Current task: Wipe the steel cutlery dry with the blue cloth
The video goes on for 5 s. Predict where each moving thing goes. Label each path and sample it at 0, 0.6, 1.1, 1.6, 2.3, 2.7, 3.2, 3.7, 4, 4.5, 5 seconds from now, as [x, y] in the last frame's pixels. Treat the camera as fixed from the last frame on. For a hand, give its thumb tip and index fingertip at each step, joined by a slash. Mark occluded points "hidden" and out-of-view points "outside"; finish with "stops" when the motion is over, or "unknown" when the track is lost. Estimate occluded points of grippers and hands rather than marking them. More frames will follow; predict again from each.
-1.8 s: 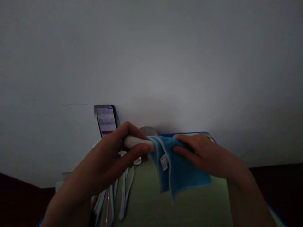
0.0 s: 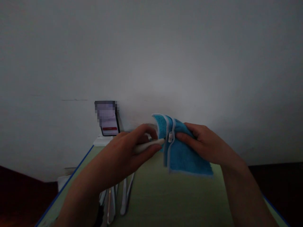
white-handled steel fork: [160, 143] [160, 143] [159, 132] [152, 139] [156, 131] [158, 127] [164, 143] [163, 144] [163, 145] [167, 155] [164, 151]
blue cloth: [182, 149] [173, 136] [178, 139] [178, 144] [179, 152] [174, 153] [189, 169] [189, 171] [189, 172] [193, 172] [188, 170]
left hand: [160, 147]/[156, 141] [163, 151]/[156, 161] [160, 142]/[158, 149] [155, 135]/[153, 136] [158, 133]/[159, 132] [155, 125]/[151, 126] [163, 142]/[157, 149] [167, 144]/[158, 153] [157, 141]/[154, 147] [159, 156]/[151, 166] [160, 149]/[154, 159]
right hand: [177, 134]/[178, 140] [176, 136]/[172, 126] [179, 131]/[171, 126] [182, 134]/[174, 135] [178, 141]/[172, 146] [169, 143]/[168, 142] [172, 153]/[173, 150] [170, 153]/[172, 153] [175, 156]/[173, 154] [177, 163]/[179, 158] [173, 161]/[173, 156]

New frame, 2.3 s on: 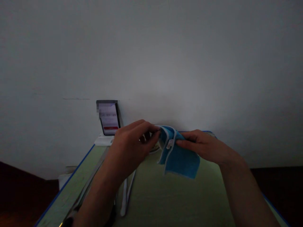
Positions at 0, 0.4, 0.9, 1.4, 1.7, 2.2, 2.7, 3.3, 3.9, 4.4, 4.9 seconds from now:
white-handled steel fork: [156, 132] [158, 128] [164, 144] [164, 145] [164, 146] [167, 157] [164, 152] [162, 146] [161, 141] [163, 148] [164, 149]
blue cloth: [178, 154] [172, 155] [190, 173] [190, 176] [192, 177] [197, 179] [192, 177] [185, 170] [180, 149] [182, 162] [187, 160]
left hand: [158, 134]/[159, 133] [156, 126]/[151, 127] [163, 143]/[157, 150] [167, 145]/[158, 155] [157, 142]/[154, 148] [159, 157]/[151, 167] [160, 150]/[154, 160] [163, 150]/[158, 160] [156, 141]/[150, 153] [157, 144]/[153, 155] [158, 146]/[160, 152]
right hand: [178, 142]/[172, 148] [169, 144]/[168, 143] [172, 155]/[173, 152] [170, 155]/[172, 155] [175, 158]/[173, 155] [177, 165]/[179, 160] [173, 163]/[173, 158] [170, 145]/[174, 155] [178, 136]/[174, 130] [175, 148]/[169, 147] [175, 136]/[171, 135]

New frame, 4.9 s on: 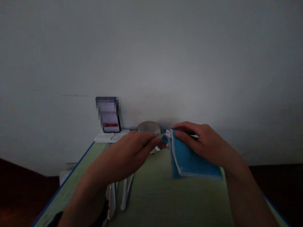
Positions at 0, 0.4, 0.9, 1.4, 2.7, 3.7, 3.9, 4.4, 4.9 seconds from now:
white-handled steel fork: [166, 146] [165, 143] [164, 142] [166, 143] [171, 143] stops
blue cloth: [189, 158] [183, 157] [181, 158] [186, 162] [201, 172] [198, 169] stops
left hand: [160, 143]/[162, 149] [160, 139]/[161, 146] [160, 139]/[163, 146] [161, 139]/[162, 146] [160, 148]/[163, 140] [159, 145]/[163, 137] [158, 145]/[160, 141] [155, 144]/[155, 145] [155, 143]/[155, 147]
right hand: [178, 133]/[173, 132] [173, 151]/[168, 135] [171, 153]/[169, 142] [172, 156]/[169, 144] [177, 152]/[181, 155] [178, 148]/[179, 151] [178, 149]/[179, 152] [177, 149]/[181, 152] [177, 150]/[181, 153]

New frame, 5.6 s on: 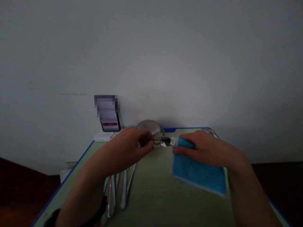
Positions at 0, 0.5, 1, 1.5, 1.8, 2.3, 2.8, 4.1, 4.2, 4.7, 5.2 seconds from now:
white-handled steel fork: [169, 141] [163, 147] [169, 140] [161, 145] [164, 138] [166, 136] [171, 136] [170, 143] stops
blue cloth: [196, 168] [193, 172] [188, 160] [179, 152] [188, 164] [191, 167] [200, 165] [193, 165] stops
left hand: [154, 143]/[154, 145] [162, 148]/[158, 160] [159, 142]/[160, 146] [162, 151]/[158, 149] [159, 135]/[159, 140] [161, 144]/[161, 133] [161, 140]/[164, 127] [157, 143]/[159, 142] [158, 144]/[160, 143] [159, 145]/[159, 143] [158, 146]/[162, 144]
right hand: [175, 149]/[180, 152] [171, 157]/[177, 157] [177, 150]/[173, 142] [173, 150]/[169, 144] [172, 151]/[172, 147] [173, 148]/[178, 150] [180, 145]/[183, 151] [175, 148]/[177, 149] [175, 149]/[177, 150] stops

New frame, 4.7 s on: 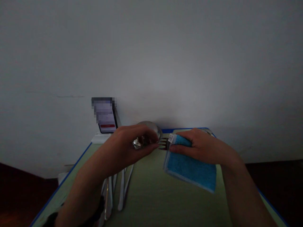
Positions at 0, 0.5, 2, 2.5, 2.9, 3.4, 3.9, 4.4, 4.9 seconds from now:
left hand: [156, 145]/[156, 143] [155, 146]/[159, 145] [156, 145]/[159, 144] [154, 143]/[160, 139] [154, 143]/[162, 136] [155, 142]/[162, 135] [156, 144]/[163, 136] stops

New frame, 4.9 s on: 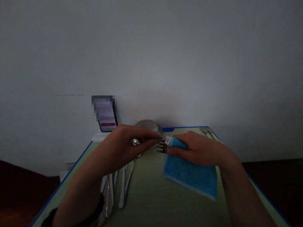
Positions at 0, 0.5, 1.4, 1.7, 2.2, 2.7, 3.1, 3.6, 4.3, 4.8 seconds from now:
white-handled steel fork: [164, 146] [161, 139] [167, 142] [167, 144] [165, 145] [165, 142] [165, 141] [162, 139] [160, 141] [162, 151]
blue cloth: [190, 170] [184, 167] [190, 166] [192, 167] [190, 169] [189, 167] [186, 166] [183, 166] [183, 169] [189, 175]
left hand: [155, 143]/[162, 138] [156, 141]/[154, 142] [154, 141]/[160, 136] [155, 146]/[161, 143] [161, 148]/[160, 149] [158, 142]/[155, 146] [162, 145]/[161, 149] [159, 140]/[156, 150] [154, 139]/[154, 142] [152, 146]/[150, 154]
right hand: [169, 151]/[171, 152] [169, 153]/[169, 148] [175, 155]/[172, 147] [175, 158]/[174, 150] [173, 159]/[172, 153] [172, 150]/[174, 151] [169, 148]/[171, 150] [166, 148]/[166, 148] [166, 156]/[167, 150] [172, 164]/[168, 156]

